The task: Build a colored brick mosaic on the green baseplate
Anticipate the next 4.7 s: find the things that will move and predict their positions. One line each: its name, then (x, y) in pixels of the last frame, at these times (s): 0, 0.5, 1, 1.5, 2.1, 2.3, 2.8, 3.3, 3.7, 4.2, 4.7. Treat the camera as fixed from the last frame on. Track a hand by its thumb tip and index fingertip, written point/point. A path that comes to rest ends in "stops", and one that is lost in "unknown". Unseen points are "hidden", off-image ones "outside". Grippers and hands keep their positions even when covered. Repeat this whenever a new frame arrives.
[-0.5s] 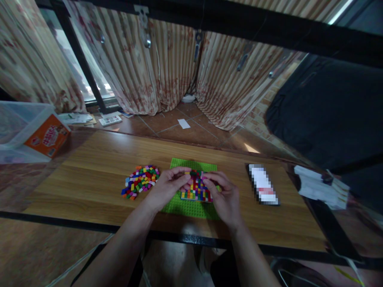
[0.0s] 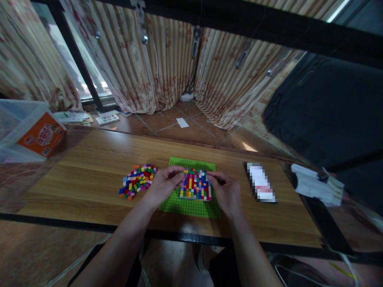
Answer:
small pale lilac brick: hidden hidden hidden hidden hidden hidden hidden hidden (189, 179) (191, 181) (202, 175)
left hand: (187, 175)/(186, 172) (186, 176)/(187, 171) (186, 176)/(187, 172) (186, 176)/(187, 172) (153, 168)/(156, 167) (155, 178)/(162, 176) unknown
right hand: (209, 176)/(207, 175) (209, 174)/(208, 173) (209, 173)/(212, 172) (208, 173)/(210, 171) (216, 171)/(217, 171) (215, 171)/(215, 172) (212, 171)/(212, 172) (214, 171)/(212, 171) (191, 185)/(186, 180) (193, 184)/(188, 182) (203, 179)/(199, 178)

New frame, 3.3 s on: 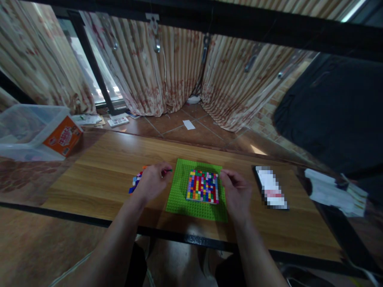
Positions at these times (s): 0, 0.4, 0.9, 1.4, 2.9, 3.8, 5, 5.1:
small white brick: hidden hidden hidden hidden hidden hidden (198, 175) (209, 175)
small pale lilac brick: hidden (196, 181) (199, 183) (209, 178) (215, 176) hidden hidden hidden
left hand: (170, 173)/(174, 175) (198, 184)/(199, 179) (202, 182)/(200, 191) (201, 181)/(200, 186) (193, 180)/(194, 182) (134, 190)/(135, 177) (155, 188)/(155, 189) (155, 187)/(156, 189)
right hand: (221, 173)/(219, 173) (198, 187)/(193, 182) (200, 186)/(195, 184) (211, 182)/(207, 181) (216, 176)/(216, 175) (164, 189)/(160, 185) (201, 178)/(197, 176) (212, 177)/(209, 175)

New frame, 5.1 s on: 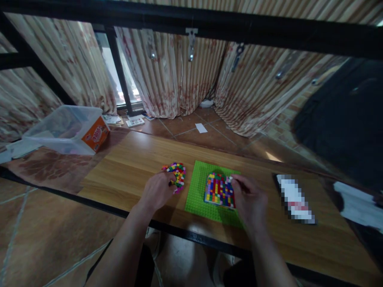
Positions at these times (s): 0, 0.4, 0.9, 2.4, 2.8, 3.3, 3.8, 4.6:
small white brick: (230, 179) (241, 184) (237, 184) (235, 184) hidden hidden hidden hidden
left hand: (174, 186)/(175, 188) (175, 184)/(174, 188) (178, 184)/(177, 186) (188, 176)/(190, 174) (224, 184)/(230, 183) (236, 182)/(235, 186) (230, 182)/(234, 180) (230, 181)/(235, 182)
right hand: (234, 180)/(229, 178) (244, 185)/(240, 184) (239, 184)/(236, 184) (238, 184)/(233, 186) (252, 181)/(245, 180) (245, 181)/(237, 181) (240, 181)/(236, 177) (237, 181)/(232, 177)

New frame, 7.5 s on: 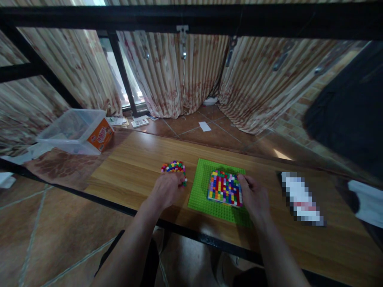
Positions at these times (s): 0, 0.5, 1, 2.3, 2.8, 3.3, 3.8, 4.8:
left hand: (181, 187)/(183, 186) (185, 184)/(188, 184) (184, 181)/(188, 182) (233, 177)/(238, 180) (231, 179)/(238, 172) (228, 180)/(236, 168) (229, 180)/(237, 168) (184, 182)/(192, 184)

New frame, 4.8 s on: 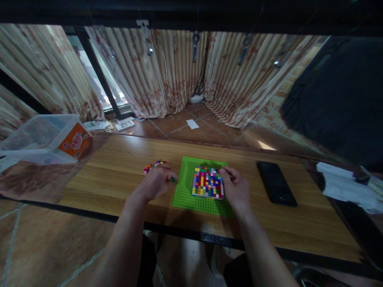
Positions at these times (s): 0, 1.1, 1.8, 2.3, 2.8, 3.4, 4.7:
left hand: (169, 182)/(177, 183) (211, 175)/(214, 175) (209, 174)/(214, 164) (208, 174)/(213, 162) (209, 176)/(214, 161) (169, 175)/(172, 175) (168, 175)/(171, 178)

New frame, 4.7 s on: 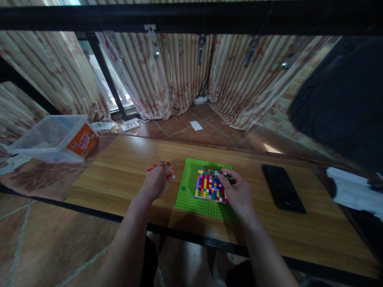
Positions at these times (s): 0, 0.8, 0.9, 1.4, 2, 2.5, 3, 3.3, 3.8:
small white brick: (174, 176) (204, 174) (205, 175) (222, 170) (213, 175) (210, 176) (210, 176) (210, 175) hidden
left hand: (172, 176)/(174, 179) (206, 179)/(204, 176) (207, 179)/(204, 176) (199, 175)/(202, 173) (195, 176)/(199, 176) (200, 180)/(211, 179) (200, 181)/(211, 178) (201, 178)/(208, 175) (204, 178)/(208, 166)
right hand: (220, 175)/(219, 171) (207, 177)/(202, 175) (208, 177)/(203, 177) (223, 171)/(220, 172) (217, 175)/(214, 177) (214, 176)/(211, 176) (213, 174)/(210, 177) (213, 175)/(209, 177) (215, 177)/(210, 174)

